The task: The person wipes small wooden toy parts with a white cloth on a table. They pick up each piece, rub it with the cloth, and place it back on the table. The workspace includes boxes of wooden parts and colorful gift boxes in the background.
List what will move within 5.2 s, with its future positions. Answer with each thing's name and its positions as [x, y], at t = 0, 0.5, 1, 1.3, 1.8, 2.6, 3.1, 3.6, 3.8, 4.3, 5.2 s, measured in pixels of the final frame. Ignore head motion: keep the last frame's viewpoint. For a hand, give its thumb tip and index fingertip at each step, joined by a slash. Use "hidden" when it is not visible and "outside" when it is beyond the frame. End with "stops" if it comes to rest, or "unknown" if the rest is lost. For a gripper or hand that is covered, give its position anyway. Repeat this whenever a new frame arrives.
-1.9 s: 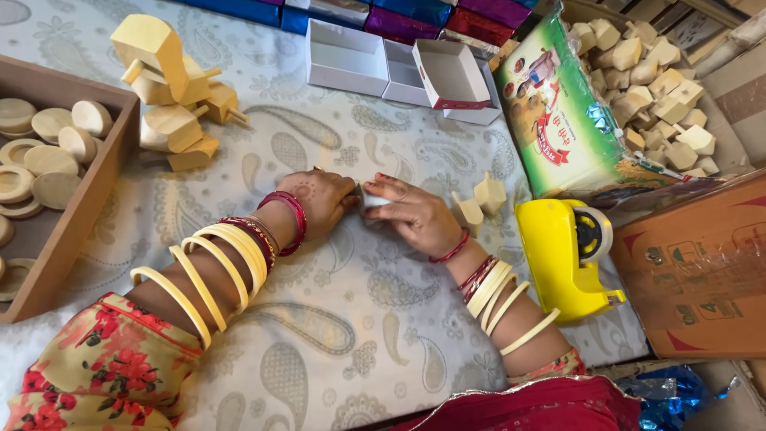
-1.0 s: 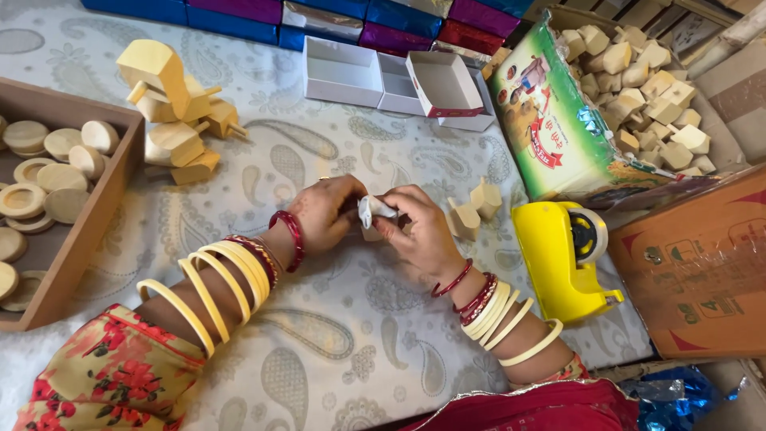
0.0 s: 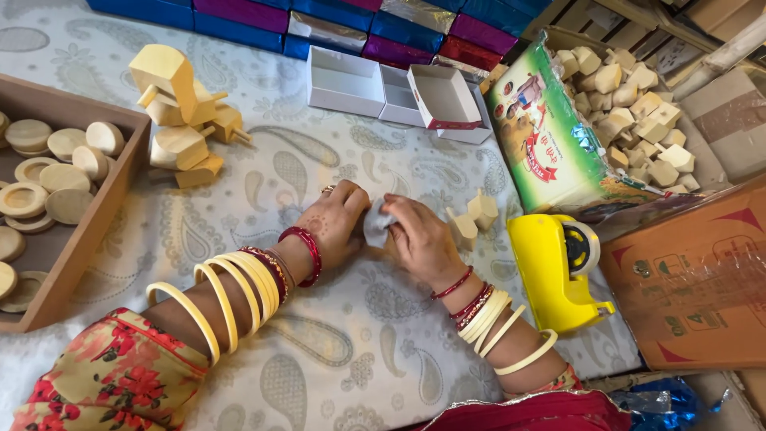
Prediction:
white cloth: [377, 224] [400, 221] [407, 229] [394, 227] [418, 202] [402, 209] [381, 214] [389, 207] [394, 219] [386, 218] [376, 221]
wooden spinning top: [379, 219] [380, 210] [387, 221] [367, 211] [354, 199] [353, 203] [346, 213] [362, 212] [354, 202] [347, 203] [332, 187]
left hand: [357, 240]/[364, 206] [369, 211]/[362, 195] [373, 234]/[388, 219] [366, 227]/[363, 197] [349, 214]/[352, 187] [354, 214]/[354, 187] [340, 198]/[351, 199] [362, 229]/[361, 180] [347, 212]/[354, 196] [340, 216]/[345, 190] [324, 191]/[333, 171]
right hand: [394, 223]/[387, 201] [404, 223]/[403, 215] [408, 219]/[407, 210] [402, 224]/[402, 213] [426, 199]/[424, 193] [384, 214]/[397, 198] [386, 233]/[389, 221] [377, 206]/[370, 210] [394, 218]/[397, 208] [389, 215]/[394, 202] [361, 228]/[363, 224]

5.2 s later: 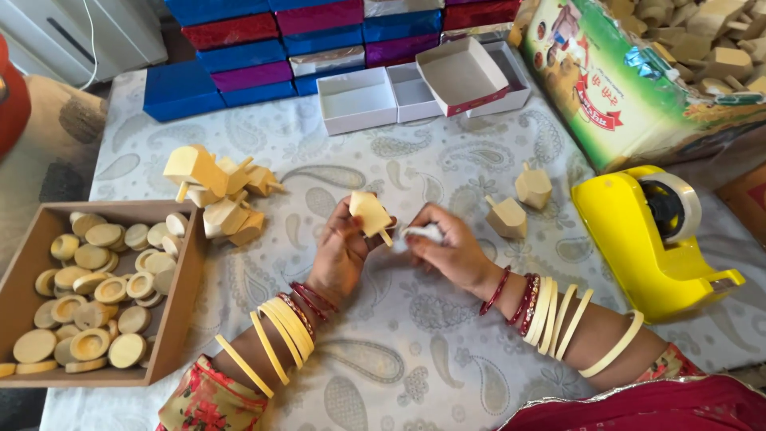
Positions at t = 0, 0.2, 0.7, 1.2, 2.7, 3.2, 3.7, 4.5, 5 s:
white cloth: [423, 233] [416, 225] [432, 213] [391, 249] [403, 253] [402, 253] [404, 254] [407, 253] [478, 172]
wooden spinning top: [370, 213] [388, 219] [386, 221] [353, 202] [208, 218] [212, 216] [214, 209] [214, 208] [204, 223]
wooden spinning top: [506, 218] [506, 218] [506, 218] [506, 218] [506, 218] [506, 218] [506, 218] [506, 218] [486, 230]
left hand: [362, 220]/[369, 197] [375, 223]/[388, 201] [367, 216]/[387, 200] [358, 212]/[355, 181] [194, 235]/[197, 197] [200, 232]/[200, 196] [203, 225]/[205, 190] [206, 225]/[191, 192] [416, 257]/[389, 255]
right hand: [408, 245]/[410, 240] [420, 222]/[422, 211] [430, 221]/[418, 222] [415, 261]/[393, 258] [423, 264]/[406, 262] [421, 263]/[407, 261] [424, 264]/[408, 262] [428, 264]/[411, 262] [483, 193]/[472, 187]

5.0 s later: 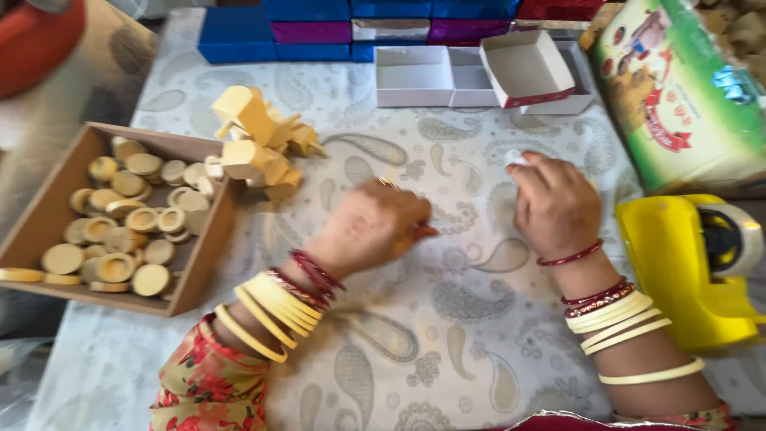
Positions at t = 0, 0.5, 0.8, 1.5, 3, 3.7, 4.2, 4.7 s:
white cloth: [516, 158] [496, 199] [450, 216] [451, 223] [470, 212] [464, 211] [431, 227] [421, 239]
wooden spinning top: [518, 225] [492, 231] [446, 242] [446, 231] [438, 217] [441, 218] hidden hidden
left hand: [439, 231]/[412, 226] [443, 245]/[440, 217] [443, 244]/[433, 207] [449, 254]/[438, 198] [435, 237]/[436, 201] [418, 242]/[421, 193] [399, 223]/[410, 213] [404, 224]/[414, 214]
right hand: [516, 180]/[507, 173] [474, 208]/[474, 183] [446, 231]/[435, 194] [441, 240]/[443, 211] [463, 220]/[465, 204] [479, 218]/[471, 213] [451, 236]/[432, 223] [452, 246]/[418, 229]

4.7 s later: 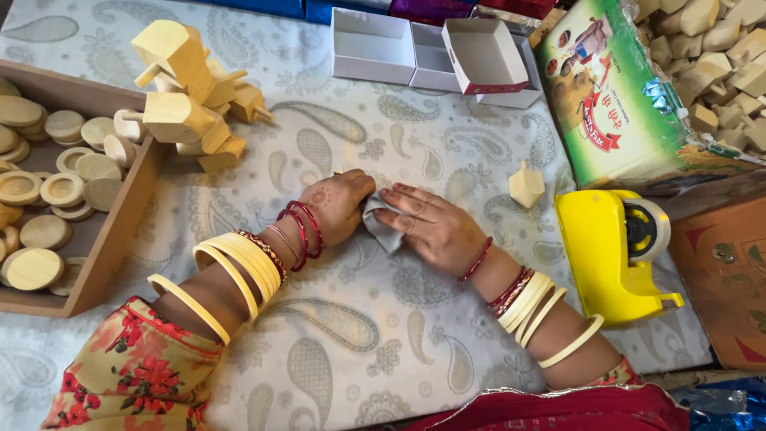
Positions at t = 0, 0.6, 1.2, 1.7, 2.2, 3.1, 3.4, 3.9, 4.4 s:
white cloth: [382, 223] [410, 198] [413, 217] [396, 215] [390, 220] [381, 219] [392, 215] [421, 191] [382, 218]
left hand: [357, 206]/[368, 197] [367, 209]/[375, 199] [367, 206]/[374, 202] [366, 207]/[373, 206] [367, 217]/[377, 197] [365, 207]/[375, 198] [372, 210]/[375, 200] [368, 198]/[367, 198] [364, 203]/[369, 200]
right hand: [411, 231]/[380, 212] [427, 216]/[417, 211] [432, 219]/[416, 215] [408, 227]/[402, 214] [408, 218]/[392, 211] [398, 225]/[379, 229] [409, 231]/[392, 230] [432, 203]/[419, 194] [405, 233]/[379, 234]

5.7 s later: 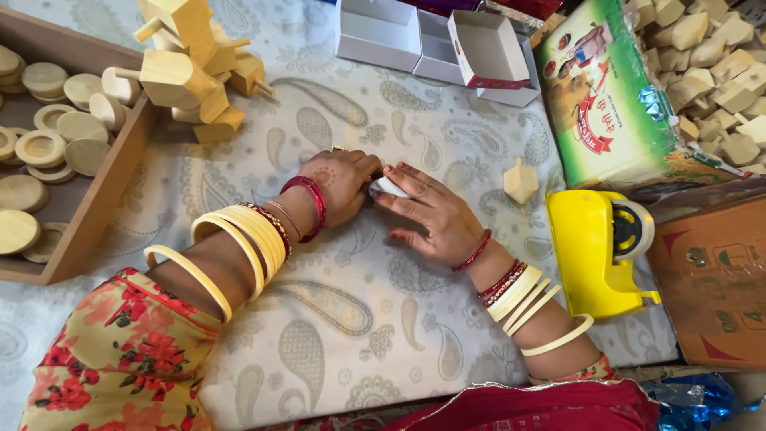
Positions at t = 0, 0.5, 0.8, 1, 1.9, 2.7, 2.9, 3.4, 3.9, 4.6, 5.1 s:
white cloth: [387, 187] [395, 200] [425, 186] [399, 195] [408, 193] [427, 180] [397, 186] [425, 203] [413, 194] [405, 184] [409, 177]
left hand: [363, 191]/[375, 174] [359, 195]/[374, 189] [355, 191]/[373, 177] [365, 194]/[371, 192] [367, 197]/[374, 185] [372, 193]/[376, 188] [371, 194]/[379, 188] [368, 189]/[371, 185] [370, 192]/[372, 187] [372, 188]/[372, 188] [361, 188]/[367, 165]
right hand: [396, 221]/[380, 193] [416, 213]/[405, 210] [435, 200]/[434, 192] [407, 207]/[398, 195] [406, 215]/[401, 215] [436, 194]/[430, 185] [401, 218]/[396, 208] [427, 216]/[426, 207] [425, 211]/[415, 210] [431, 205]/[415, 210] [423, 194]/[424, 182]

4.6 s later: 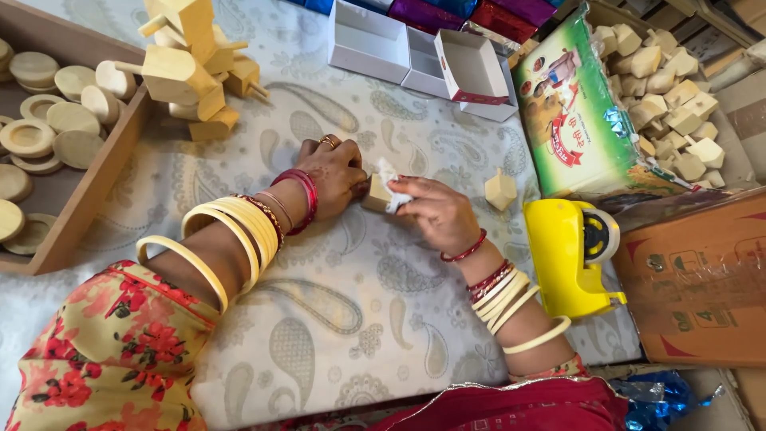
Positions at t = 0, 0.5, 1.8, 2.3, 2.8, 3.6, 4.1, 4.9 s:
white cloth: [393, 187] [397, 179] [409, 197] [372, 193] [398, 194] [417, 195] [422, 198] [427, 195]
wooden spinning top: [377, 194] [376, 182] [379, 189] [379, 187] [378, 186] [391, 190] [401, 188] [404, 183]
left hand: [360, 190]/[359, 190] [349, 190]/[355, 168] [355, 182]/[359, 182] [350, 187]/[357, 179] [359, 188]/[356, 179] [370, 184]/[372, 192] [376, 187]/[382, 197] [372, 199]/[381, 172]
right hand: [417, 207]/[402, 211] [410, 196]/[412, 184] [397, 206]/[397, 183] [377, 215]/[367, 179] [390, 206]/[391, 170] [408, 210]/[412, 181] [409, 213]/[412, 160] [409, 204]/[409, 162]

